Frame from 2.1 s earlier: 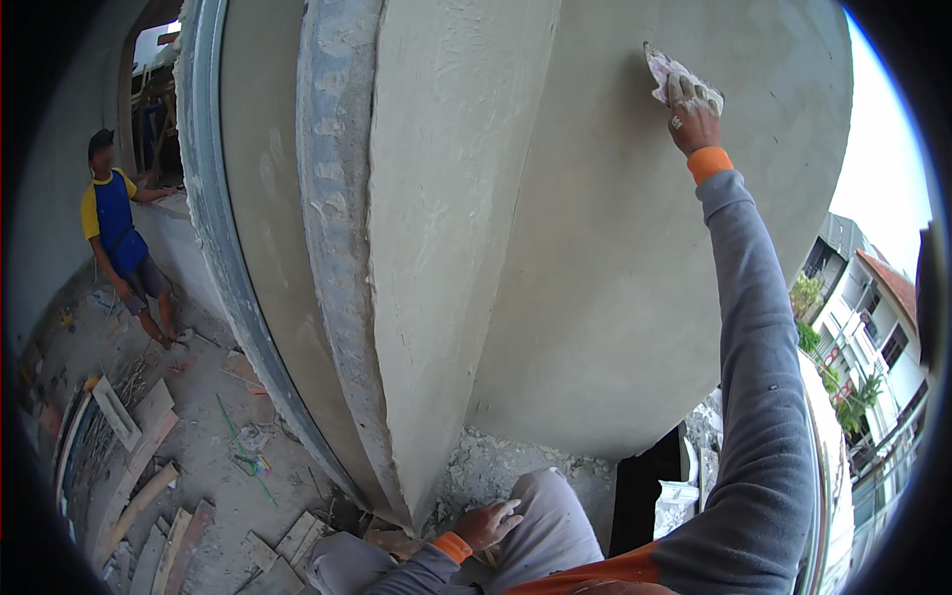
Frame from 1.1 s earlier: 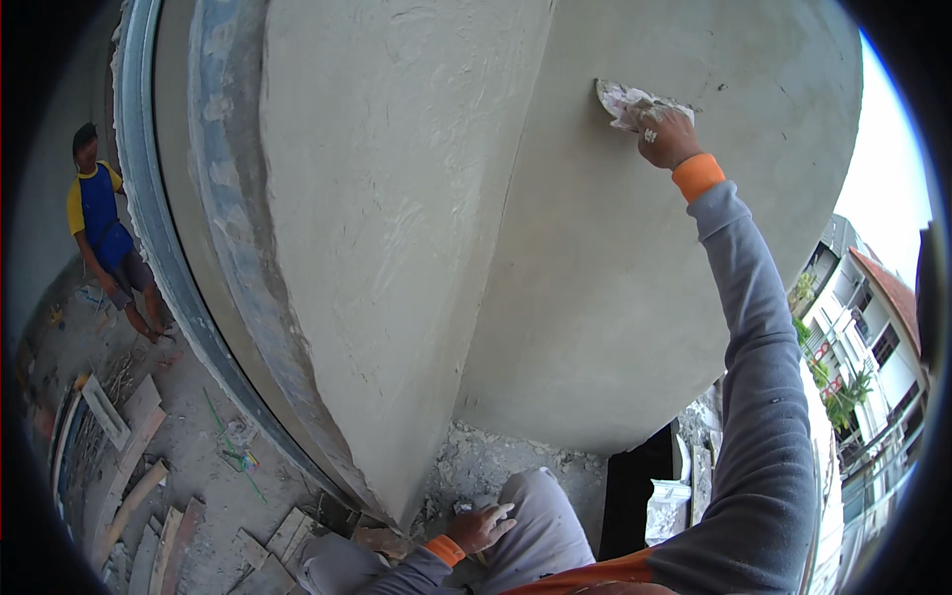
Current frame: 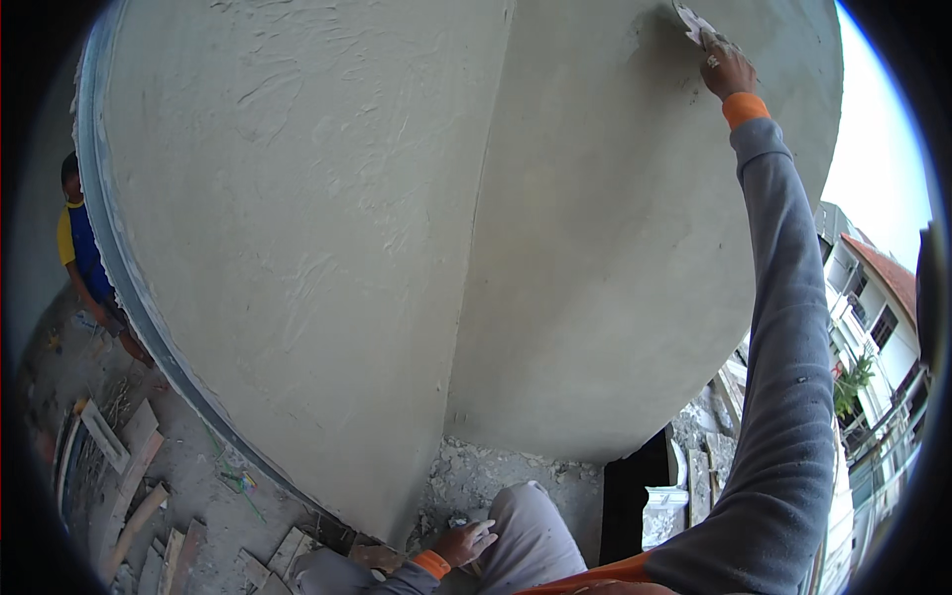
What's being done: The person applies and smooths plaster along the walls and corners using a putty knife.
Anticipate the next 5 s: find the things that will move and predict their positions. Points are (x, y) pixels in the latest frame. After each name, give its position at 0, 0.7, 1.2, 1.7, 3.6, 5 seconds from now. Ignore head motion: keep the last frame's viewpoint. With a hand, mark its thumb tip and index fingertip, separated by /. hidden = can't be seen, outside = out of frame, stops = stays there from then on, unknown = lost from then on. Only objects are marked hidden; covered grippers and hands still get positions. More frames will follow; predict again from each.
plaster-covered putty knife with pink handle: (699, 28) (616, 215) (689, 107) (693, 158) (647, 301) (600, 325)
right hand: (708, 55)/(696, 32) (619, 251)/(607, 218) (706, 139)/(698, 113) (709, 186)/(705, 155) (662, 313)/(650, 294) (620, 338)/(614, 330)

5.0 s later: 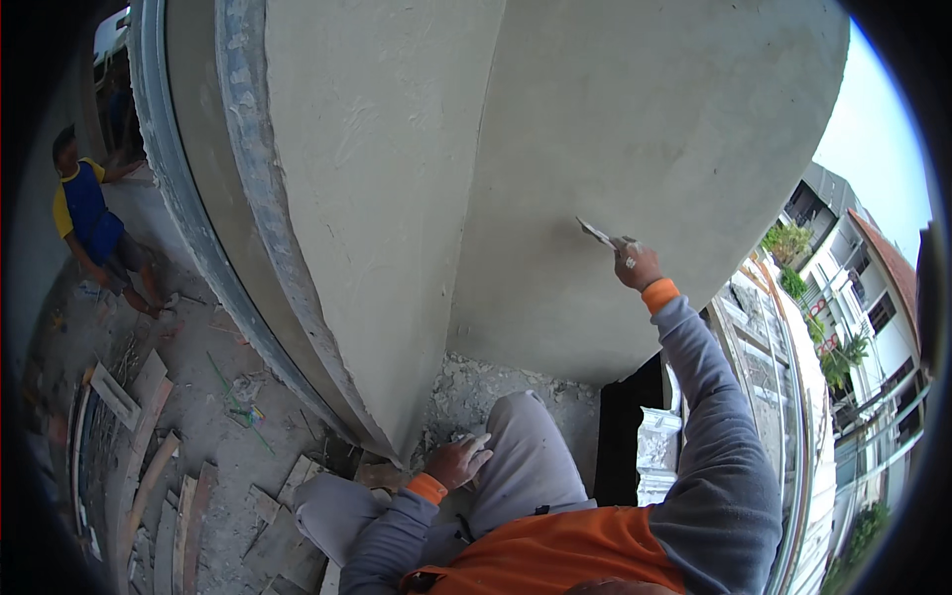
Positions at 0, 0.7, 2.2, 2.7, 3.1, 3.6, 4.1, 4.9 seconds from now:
plaster-covered putty knife with pink handle: (602, 237) (613, 217) (728, 208) (707, 137) (668, 174) (660, 195) (515, 325) (472, 381)
left hand: (490, 453)/(487, 435) (491, 455)/(488, 439) (498, 458)/(496, 442) (494, 455)/(491, 439) (495, 455)/(493, 438) (498, 455)/(496, 438) (475, 453)/(469, 435) (447, 464)/(435, 448)
right hand: (621, 250)/(616, 243) (630, 238)/(628, 215) (724, 210)/(719, 212) (710, 159)/(708, 143) (681, 194)/(677, 171) (667, 213)/(657, 195) (530, 327)/(522, 321) (492, 376)/(480, 369)

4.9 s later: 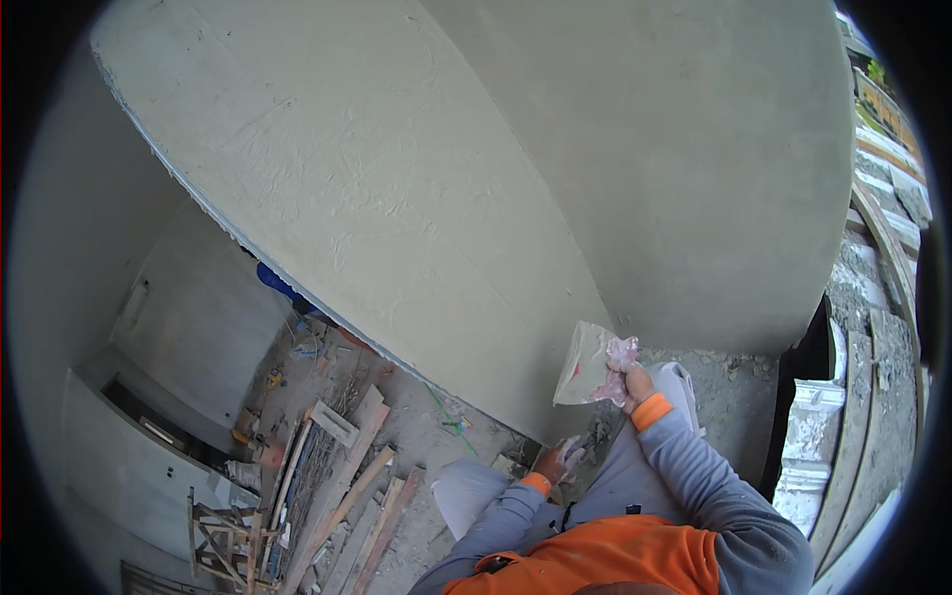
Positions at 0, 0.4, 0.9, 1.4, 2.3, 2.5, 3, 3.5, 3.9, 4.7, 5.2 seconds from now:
plaster-covered putty knife with pink handle: (593, 367) (601, 363) (605, 366) (612, 364) (613, 363) (614, 359) (614, 363) stops
left hand: (582, 449)/(577, 434) (587, 451)/(582, 436) (595, 442)/(592, 433) (603, 438)/(601, 430) (616, 436)/(613, 426) (619, 434)/(614, 427) (622, 431)/(616, 424) (620, 432)/(615, 422) (623, 432)/(618, 422) (619, 433)/(615, 425) (615, 440)/(612, 430)
right hand: (610, 362)/(603, 355) (619, 360)/(611, 349) (617, 361)/(613, 356) (618, 364)/(616, 358) (624, 360)/(620, 351) stops

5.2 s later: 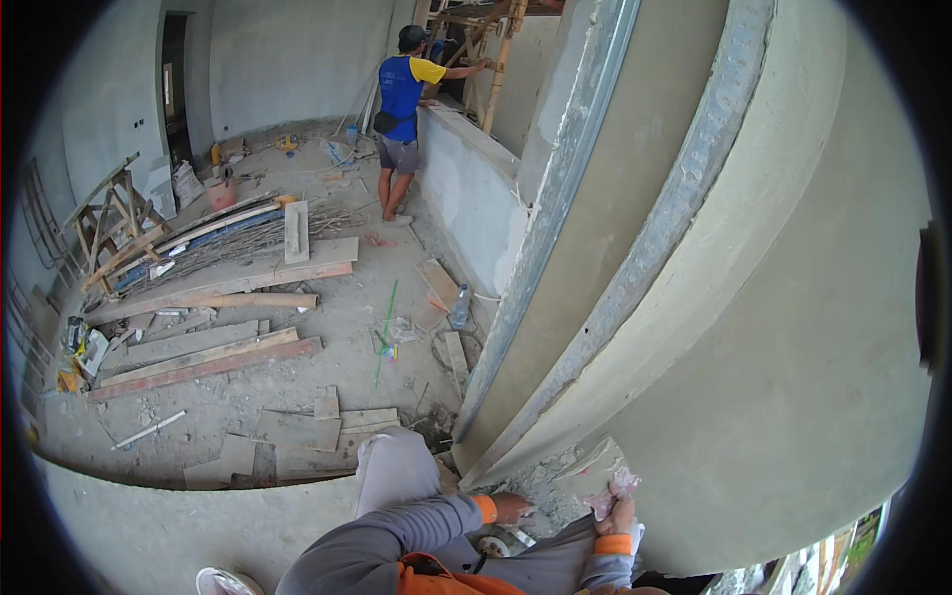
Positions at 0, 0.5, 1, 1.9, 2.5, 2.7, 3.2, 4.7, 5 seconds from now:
plaster-covered putty knife with pink handle: (598, 475) (629, 463) (720, 297) (712, 271) (586, 460) (564, 470) (574, 477) (581, 480) (582, 479)
left hand: (533, 525)/(533, 512) (509, 464)/(515, 441) (608, 357)/(576, 269) (613, 269)/(611, 199) (634, 331)/(592, 222) (633, 325)/(595, 221) (621, 320)/(583, 224) (493, 415)/(471, 387) (501, 422)/(478, 405)
right hand: (613, 484)/(613, 470) (635, 480)/(643, 463) (710, 346)/(734, 312) (720, 341)/(730, 288) (576, 483)/(583, 465) (563, 486)/(563, 477) (581, 486)/(582, 476) (591, 491)/(593, 482) (592, 493)/(593, 481)

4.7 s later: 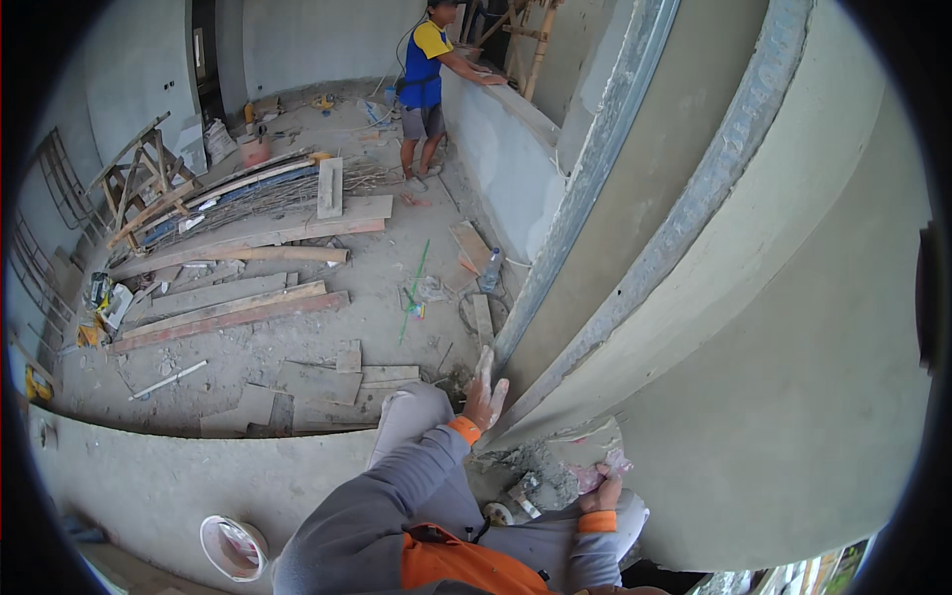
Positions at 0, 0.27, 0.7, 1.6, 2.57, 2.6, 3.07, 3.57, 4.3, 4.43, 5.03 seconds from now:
plaster-covered putty knife with pink handle: (591, 454) (592, 453) (586, 454) (587, 454) (589, 451) (589, 451) (587, 452) (577, 451) (834, 281) (852, 252) (811, 286)
left hand: (510, 378)/(490, 348) (518, 386)/(495, 368) stops
right hand: (599, 466)/(602, 457) (600, 469)/(602, 457) (594, 466)/(597, 455) (596, 466)/(598, 461) (595, 465)/(597, 460) (595, 465)/(597, 460) (591, 467)/(594, 463) (585, 465)/(586, 462) (817, 324)/(824, 300) (844, 278)/(849, 252) (797, 306)/(800, 291)

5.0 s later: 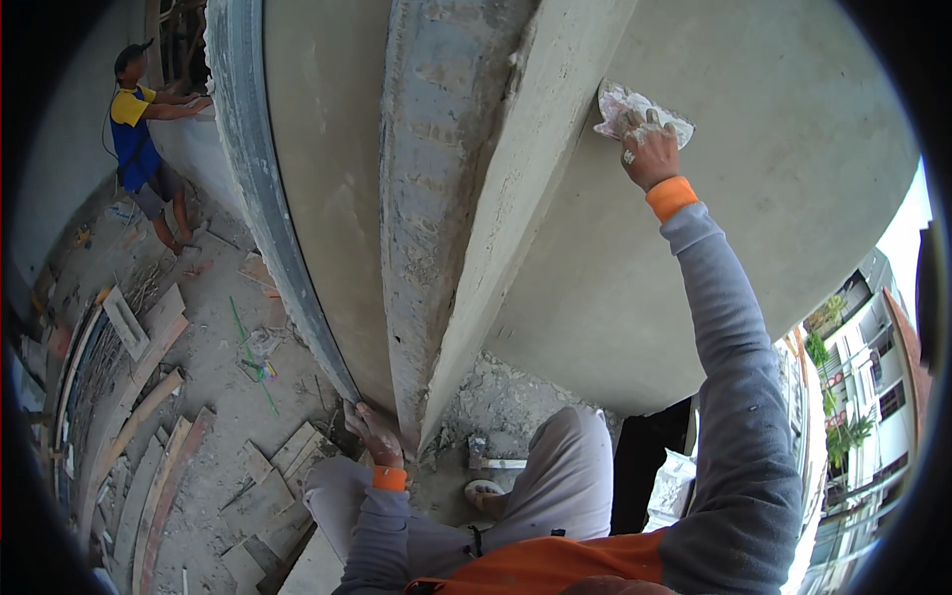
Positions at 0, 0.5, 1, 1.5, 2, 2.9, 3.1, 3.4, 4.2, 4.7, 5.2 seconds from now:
plaster-covered putty knife with pink handle: (635, 116) (606, 182) (569, 257) (658, 140) (642, 135) (685, 33) (654, 53) (634, 112) (691, 55) (688, 69) (655, 40)
right hand: (628, 143)/(624, 126) (592, 215)/(589, 198) (558, 284)/(555, 271) (656, 168)/(655, 141) (643, 155)/(638, 126) (694, 58)/(684, 40) (665, 77)/(659, 67) (634, 134)/(630, 126) (713, 80)/(700, 63) (705, 92)/(695, 71) (679, 59)/(670, 50)

